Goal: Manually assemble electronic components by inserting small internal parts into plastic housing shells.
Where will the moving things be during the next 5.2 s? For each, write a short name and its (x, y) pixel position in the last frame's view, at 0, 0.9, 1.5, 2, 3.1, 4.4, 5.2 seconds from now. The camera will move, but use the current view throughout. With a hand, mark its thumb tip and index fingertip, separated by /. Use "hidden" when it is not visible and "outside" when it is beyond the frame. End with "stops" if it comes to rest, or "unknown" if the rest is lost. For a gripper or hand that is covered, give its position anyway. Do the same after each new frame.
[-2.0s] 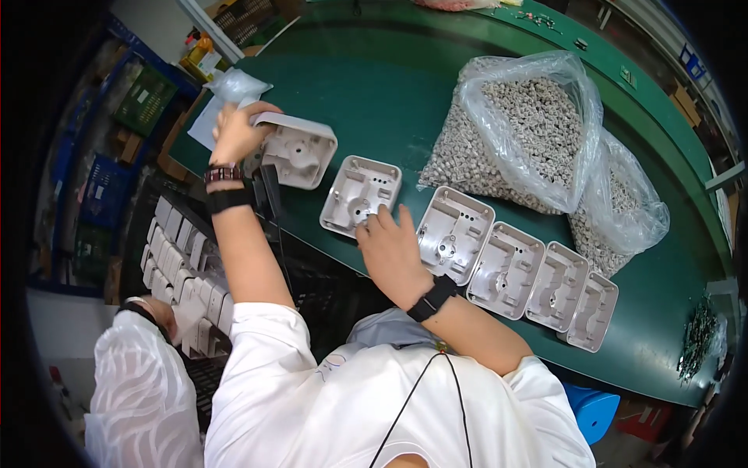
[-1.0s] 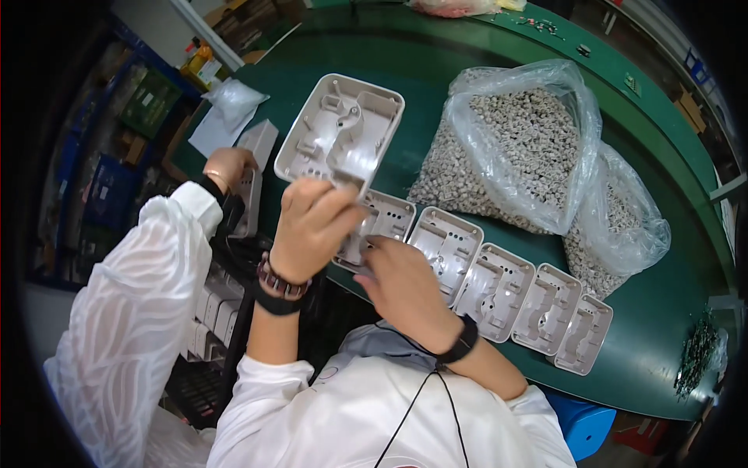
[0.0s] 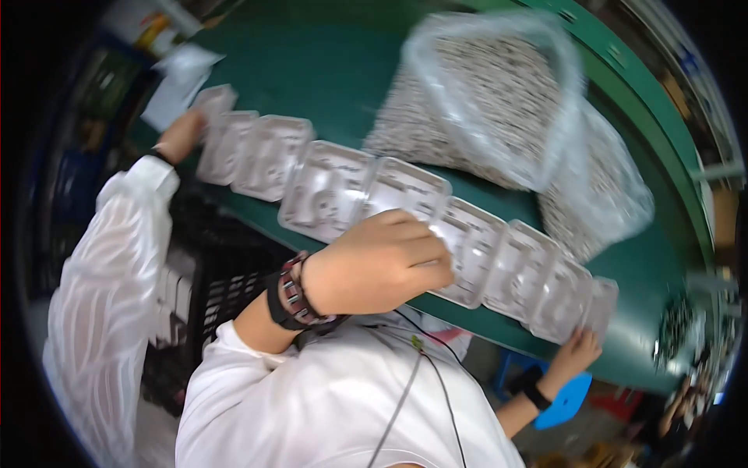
white plastic housing shell: (597, 310) (592, 311) (620, 332) (621, 326) (627, 322) hidden (625, 328)
left hand: (425, 277)/(434, 273) (218, 134)/(201, 137) (285, 167)/(260, 147) (289, 167)/(265, 143) (389, 274)/(419, 255) (428, 240)/(439, 217) (473, 179)/(477, 170)
right hand: (578, 330)/(583, 330) (560, 313)/(581, 308) (600, 328)/(615, 327) (599, 326)/(613, 322) (608, 318)/(627, 312) (463, 65)/(478, 59) (460, 52)/(474, 48)

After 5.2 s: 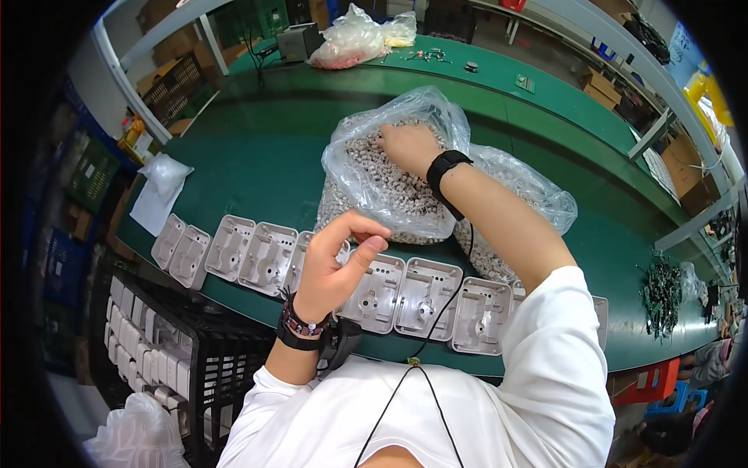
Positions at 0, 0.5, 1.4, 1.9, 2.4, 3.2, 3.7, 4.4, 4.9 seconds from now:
handful of small white plastic parts: hidden (379, 139) (469, 272) (509, 342) (491, 346) (501, 357) (502, 319) (441, 281) (476, 297)
small white plastic button part: hidden hidden hidden (543, 321) (514, 345) (517, 359) (602, 334) hidden hidden
left hand: (378, 242)/(381, 235) (350, 190)/(370, 185) (511, 306)/(523, 312) (523, 314)/(522, 332) (518, 326)/(510, 351) (524, 335)/(508, 368) (512, 289)/(495, 326) (446, 247)/(444, 269) (480, 265)/(481, 290)
right hand: (377, 142)/(389, 135) (373, 139)/(386, 134) (500, 320)/(507, 318) (566, 303)/(555, 300) (518, 347)/(520, 336) (527, 369)/(540, 367) (608, 340)/(612, 339) (593, 311)/(594, 309) (584, 315)/(581, 295)

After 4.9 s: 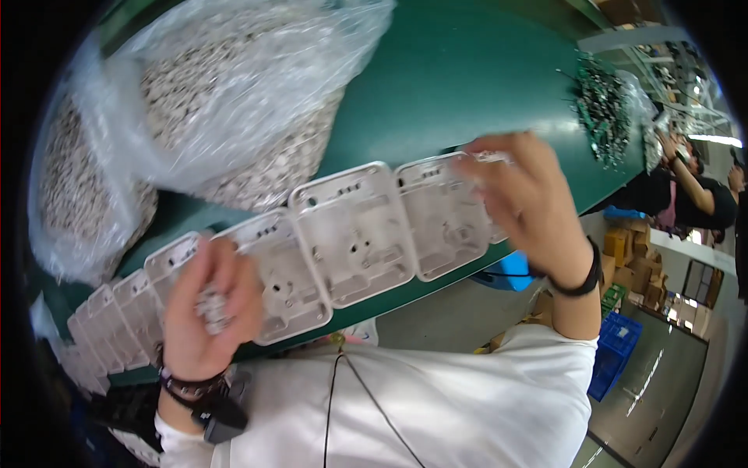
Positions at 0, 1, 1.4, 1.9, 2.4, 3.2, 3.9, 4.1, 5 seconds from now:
handful of small white plastic parts: (212, 308) (270, 326) (283, 333) (213, 312) (196, 319) (188, 334) (197, 332) (220, 336) (202, 346)
left hand: (199, 234)/(215, 285) (300, 329)/(319, 310) (320, 337)/(318, 318) (241, 307)/(241, 294) (218, 312)/(224, 303) (206, 325)/(211, 318) (166, 288)/(212, 294) (185, 279)/(234, 295) (240, 350)/(245, 343)
right hand: (483, 195)/(464, 163) (336, 317)/(321, 302) (342, 331)/(331, 320) (478, 172)/(486, 167) (454, 172)/(456, 169) (451, 173)/(454, 172) (457, 189)/(428, 177) (319, 327)/(286, 332) (276, 347)/(256, 345)

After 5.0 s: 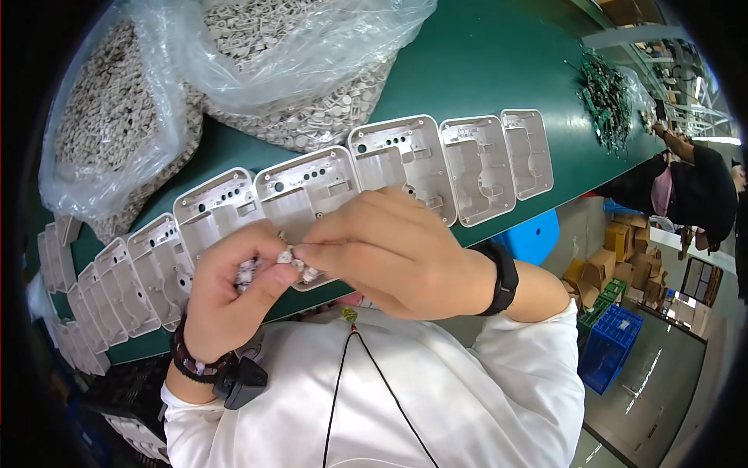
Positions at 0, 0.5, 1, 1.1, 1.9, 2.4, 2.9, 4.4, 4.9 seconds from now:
handful of small white plastic parts: (247, 274) (216, 295) (173, 285) (172, 284) (213, 277) (257, 249) hidden (194, 274) hidden
small white plastic button part: (292, 261) (332, 235) hidden hidden hidden hidden hidden hidden hidden
small white plastic button part: hidden hidden hidden hidden hidden (264, 236) (287, 241) hidden hidden
left hand: (295, 272)/(296, 271) (276, 290)/(256, 268) (202, 278)/(203, 262) (198, 277)/(201, 264) (164, 251)/(254, 237) (225, 242)/(286, 235) (278, 246)/(283, 259) (159, 227)/(206, 206) (156, 250)/(193, 232)
right hand: (331, 275)/(316, 265) (363, 240)/(361, 225) (413, 141)/(415, 141) (411, 142)/(414, 139) (374, 183)/(349, 150) (271, 257)/(268, 228) (296, 241)/(289, 221) (242, 231)/(202, 219) (218, 236)/(189, 239)

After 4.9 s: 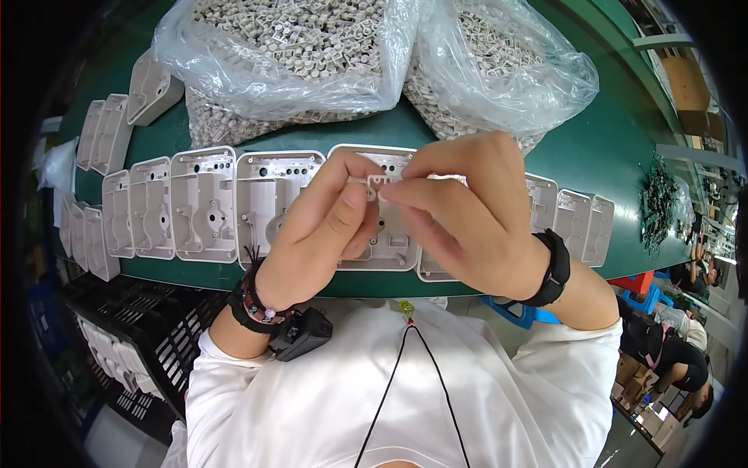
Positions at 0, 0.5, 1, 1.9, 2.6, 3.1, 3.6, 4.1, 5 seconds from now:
handful of small white plastic parts: hidden hidden hidden (387, 234) hidden hidden (174, 200) (168, 209) (159, 222)
small white plastic button part: (376, 185) (368, 201) hidden hidden hidden hidden hidden hidden hidden
left hand: (354, 182)/(385, 186) (359, 198)/(355, 202) (255, 167)/(288, 182) (364, 145)/(424, 164) (408, 216)/(434, 207) (197, 175)/(213, 144) (143, 199)/(161, 173) (183, 190)/(221, 197) (139, 210)/(168, 207)
right hand: (416, 203)/(405, 193) (396, 201)/(398, 189) (400, 170)/(399, 162) (399, 247)/(402, 229) (428, 228)/(433, 211) (318, 187)/(312, 181) (308, 162)/(300, 156) (243, 215)/(209, 204) (217, 185)/(210, 175)

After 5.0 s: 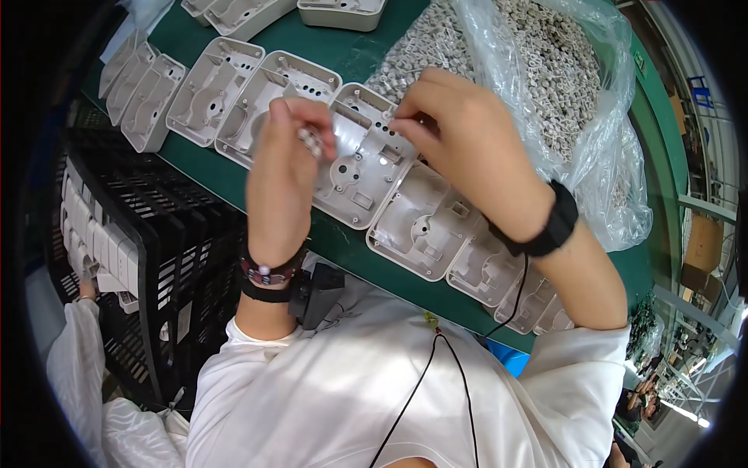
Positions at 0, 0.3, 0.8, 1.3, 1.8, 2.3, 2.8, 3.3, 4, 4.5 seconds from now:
handful of small white plastic parts: (310, 140) (266, 127) (280, 133) hidden hidden hidden hidden hidden hidden hidden
left hand: (299, 109)/(326, 132) (274, 123)/(257, 96) (277, 130)/(262, 103) (256, 124)/(280, 108) (185, 121)/(207, 96) (175, 137)/(201, 110) (239, 117)/(257, 105) (520, 232)/(514, 222) (600, 214)/(596, 220) (583, 300)/(589, 312)
right hand: (398, 153)/(403, 140) (388, 123)/(392, 117) (404, 113)/(390, 110) (311, 148)/(298, 133) (319, 64)/(316, 57) (321, 82)/(314, 77) (652, 148)/(648, 145) (583, 165)/(583, 152) (617, 163)/(617, 160) (556, 329)/(569, 327)

